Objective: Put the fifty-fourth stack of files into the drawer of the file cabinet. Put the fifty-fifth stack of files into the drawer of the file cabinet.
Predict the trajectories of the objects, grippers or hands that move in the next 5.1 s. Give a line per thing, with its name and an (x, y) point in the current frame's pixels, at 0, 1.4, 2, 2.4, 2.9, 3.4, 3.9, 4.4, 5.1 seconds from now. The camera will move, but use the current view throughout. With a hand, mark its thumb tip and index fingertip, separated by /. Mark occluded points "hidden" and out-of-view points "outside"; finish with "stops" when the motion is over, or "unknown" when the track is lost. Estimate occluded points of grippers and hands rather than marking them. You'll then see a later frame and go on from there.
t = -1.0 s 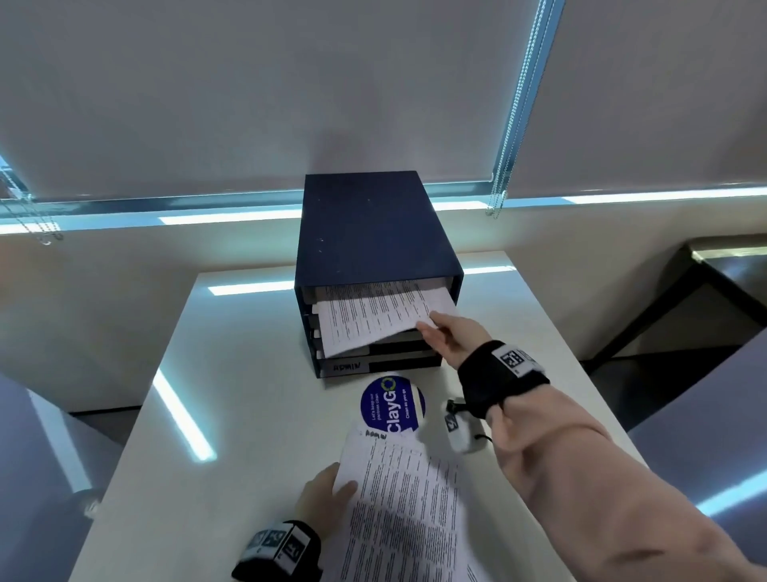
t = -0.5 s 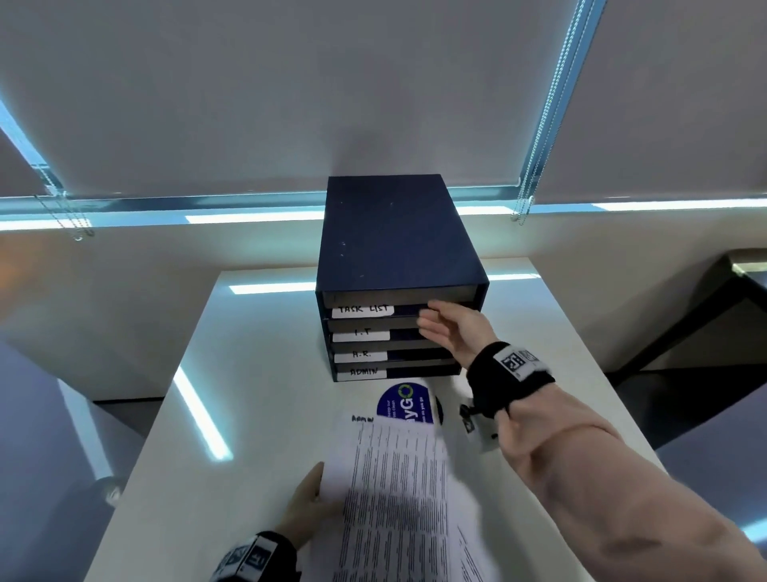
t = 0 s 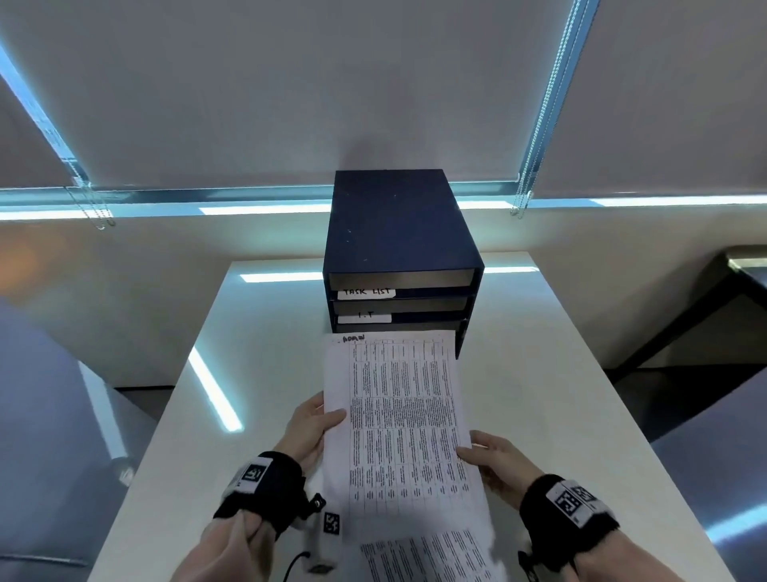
printed document marked Admin: (401, 426) (400, 431) (400, 368) hidden hidden hidden hidden hidden hidden
printed document marked H.R.: (425, 559) (425, 559) (387, 492) (388, 480) (383, 460) (396, 456) (409, 435) (403, 395) (399, 353)
left hand: (344, 419)/(349, 395) (367, 503)/(333, 453) (348, 471)/(335, 457) (342, 452)/(335, 437) (330, 436)/(328, 420) (331, 417)/(331, 403) (356, 395)/(354, 392) (353, 354)/(351, 353) (356, 344)/(355, 345)
right hand: (452, 454)/(451, 444) (460, 446)/(454, 436) (436, 397)/(438, 399) (430, 350)/(429, 349) (427, 375)/(426, 386) (456, 417)/(447, 425) (455, 439)/(472, 428) (448, 395)/(459, 387) (446, 363)/(454, 362)

